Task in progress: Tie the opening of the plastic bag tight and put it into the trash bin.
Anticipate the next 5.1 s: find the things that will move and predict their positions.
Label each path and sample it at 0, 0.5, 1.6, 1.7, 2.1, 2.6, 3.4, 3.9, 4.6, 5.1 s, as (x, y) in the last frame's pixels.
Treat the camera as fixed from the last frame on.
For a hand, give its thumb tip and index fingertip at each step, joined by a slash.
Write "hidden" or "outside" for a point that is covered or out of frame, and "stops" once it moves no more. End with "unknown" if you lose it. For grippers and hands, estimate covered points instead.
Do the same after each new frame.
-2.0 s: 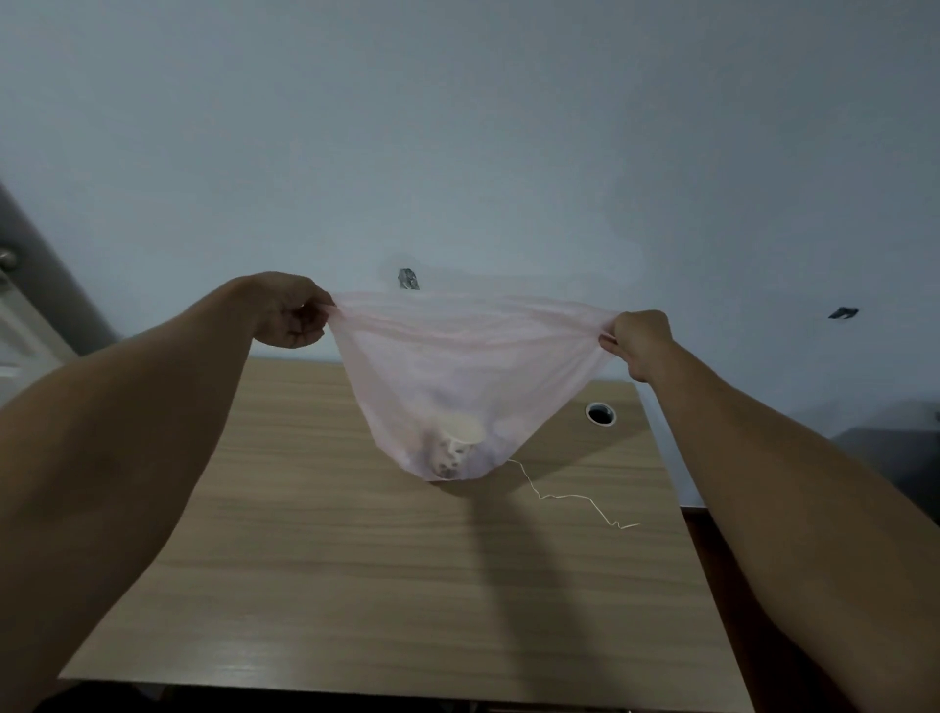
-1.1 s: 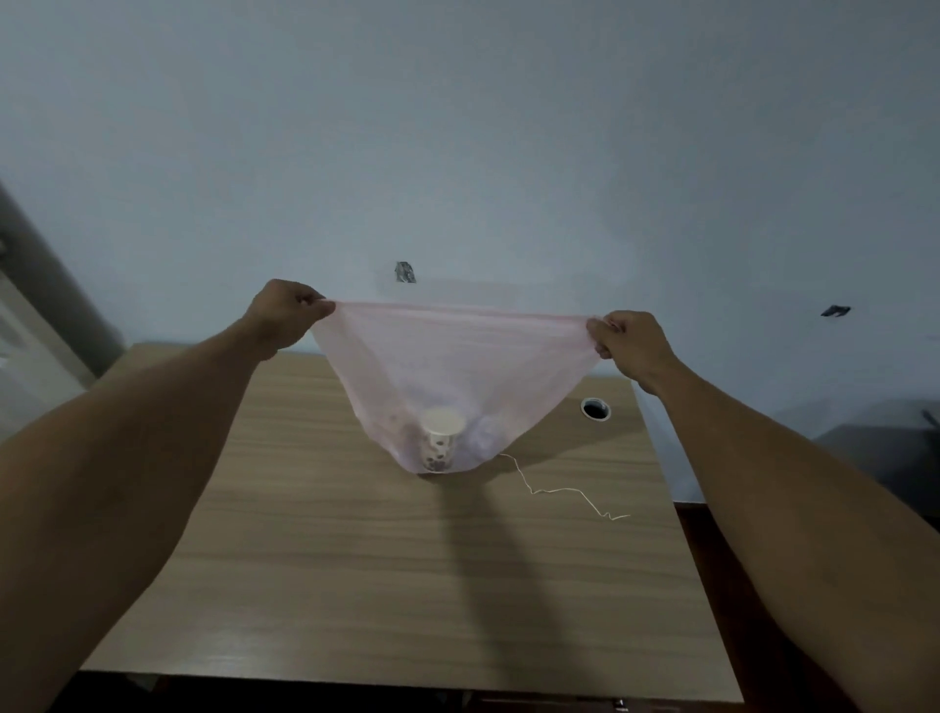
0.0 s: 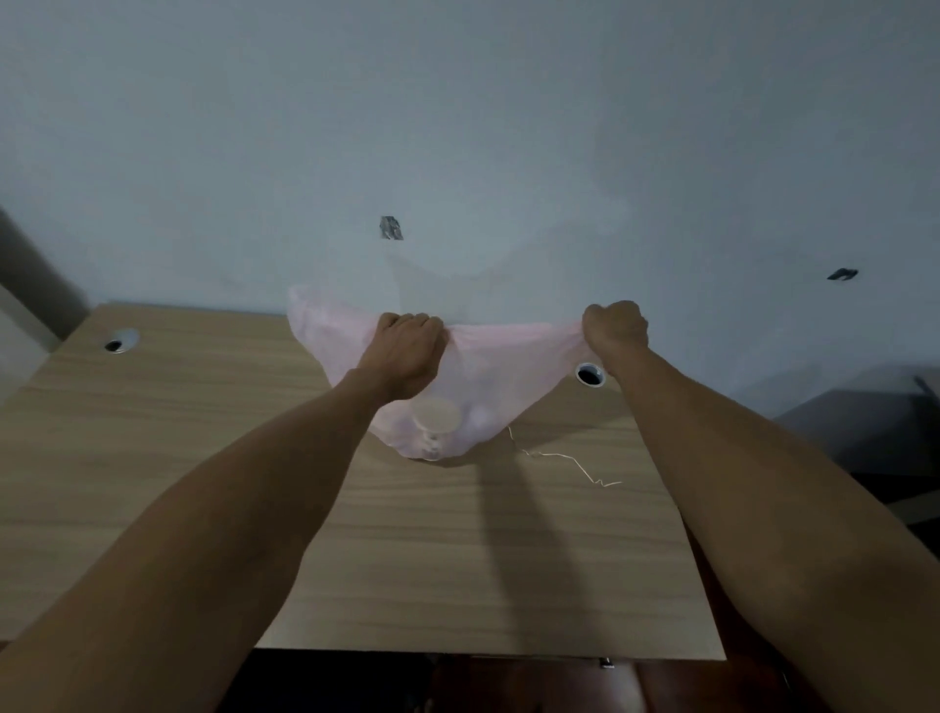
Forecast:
pink plastic bag with trash: (448, 379) (431, 388) (438, 396) (441, 399) (452, 404) (460, 400) (435, 408) (452, 407) (471, 405) (476, 433)
left hand: (437, 329)/(431, 344) (436, 351)/(420, 344) (428, 373)/(419, 392) (434, 378)/(423, 384) (444, 401)/(445, 403) (459, 405)/(449, 418) (419, 378)/(381, 357) (458, 362)/(443, 360) (460, 335)/(453, 351) (436, 314)/(450, 331)
right hand: (594, 315)/(596, 328) (466, 346)/(473, 357) (469, 395)/(474, 395) (469, 386)/(474, 394) (479, 403)/(494, 395) (469, 368)/(475, 375) (437, 405)/(467, 373) (450, 396)/(464, 380) (491, 347)/(503, 341) (510, 344)/(502, 342)

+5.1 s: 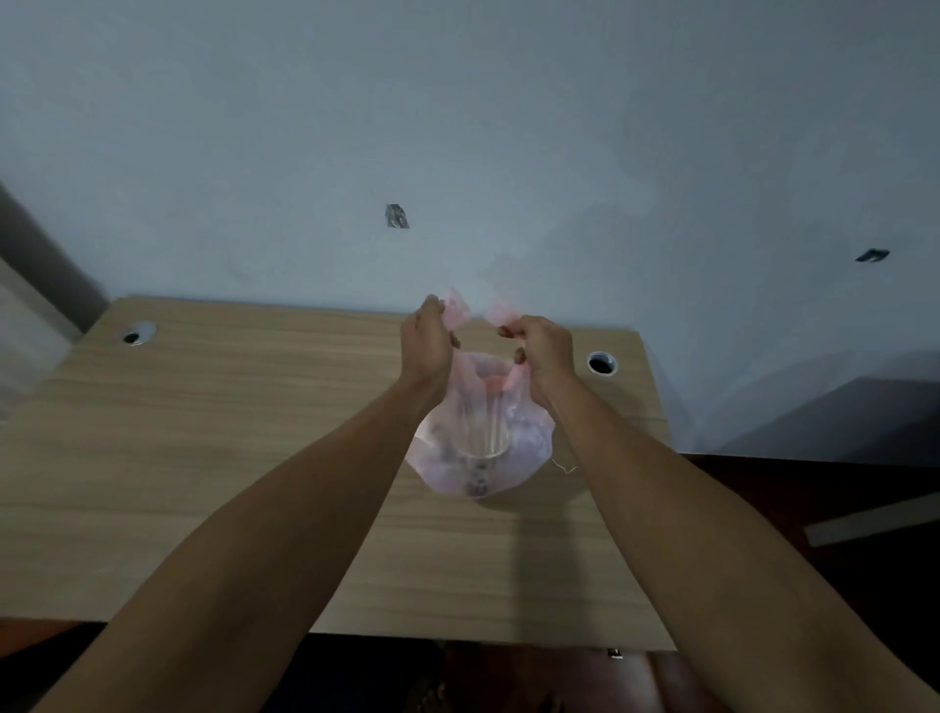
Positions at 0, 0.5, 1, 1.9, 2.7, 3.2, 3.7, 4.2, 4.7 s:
pink plastic bag with trash: (480, 423) (462, 414) (456, 434) (450, 445) (456, 432) (435, 428) (423, 398) (422, 408) (446, 394)
left hand: (439, 303)/(452, 320) (462, 347)/(466, 346) (472, 340)/(476, 349) (443, 350)/(444, 349) (449, 347)/(451, 367) (432, 349)/(446, 370) (374, 339)/(375, 361) (366, 360)/(363, 383) (421, 338)/(418, 323)
right hand: (515, 333)/(508, 330) (489, 342)/(495, 342) (475, 357)/(476, 332) (437, 350)/(441, 351) (480, 307)/(486, 318) (459, 329)/(455, 377) (464, 361)/(479, 383) (482, 370)/(482, 381) (463, 336)/(464, 323)

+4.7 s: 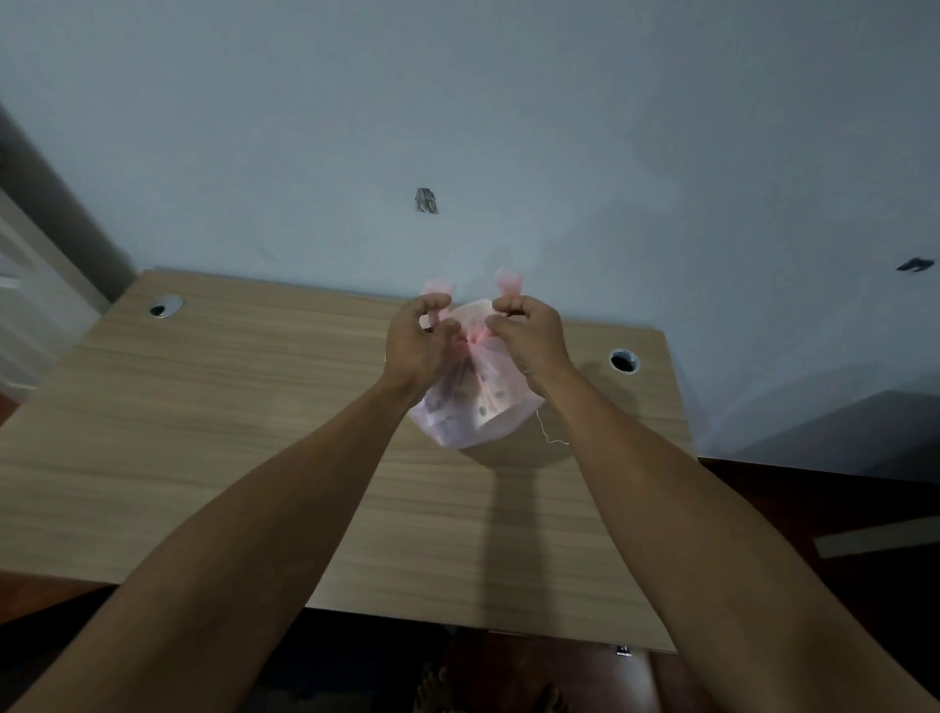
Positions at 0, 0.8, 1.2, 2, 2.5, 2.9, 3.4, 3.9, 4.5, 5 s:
pink plastic bag with trash: (473, 382) (473, 406) (468, 424) (474, 417) (459, 418) (444, 421) (433, 395) (427, 415) (426, 417) (356, 426)
left hand: (451, 325)/(449, 309) (472, 337)/(475, 332) (464, 355)/(468, 352) (475, 355)/(448, 351) (442, 339)/(436, 358) (436, 350)/(436, 370) (395, 363)/(380, 372) (394, 381)/(334, 373) (379, 380)/(381, 383) (286, 398)/(289, 397)
right hand: (493, 325)/(494, 312) (489, 336)/(505, 316) (465, 366)/(478, 349) (489, 344)/(487, 330) (485, 319)/(484, 358) (448, 355)/(469, 378) (487, 383)/(501, 387) (482, 387)/(492, 405) (479, 395)/(489, 373) (432, 403)/(442, 367)

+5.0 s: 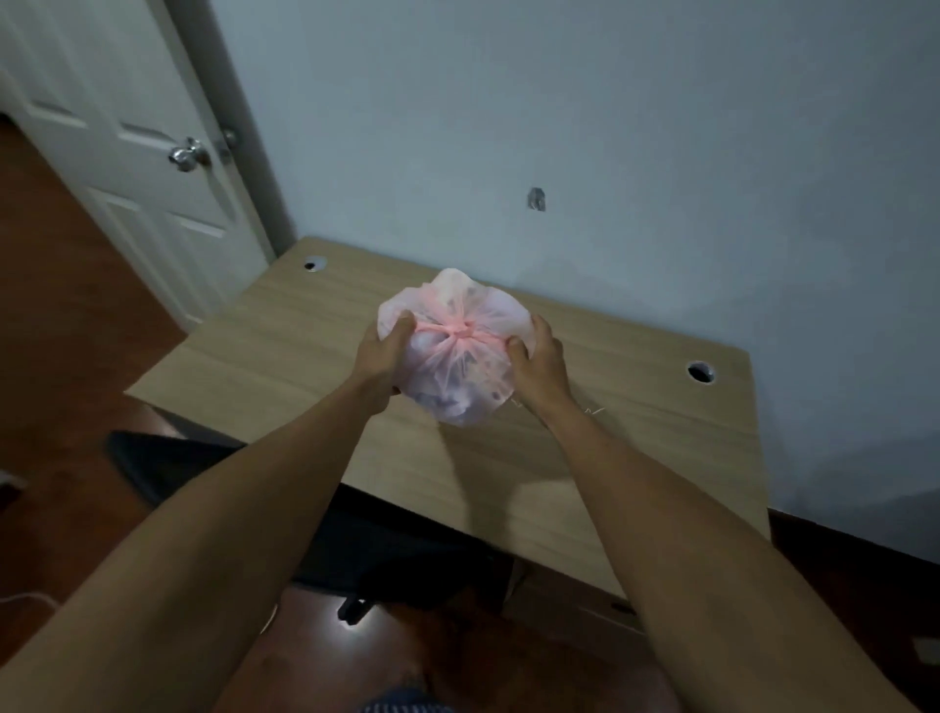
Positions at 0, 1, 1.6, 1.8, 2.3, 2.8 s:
pink plastic bag with trash: (455, 348) outside outside outside outside outside
left hand: (413, 310)/(413, 314) outside outside outside outside outside
right hand: (516, 345)/(529, 321) outside outside outside outside outside

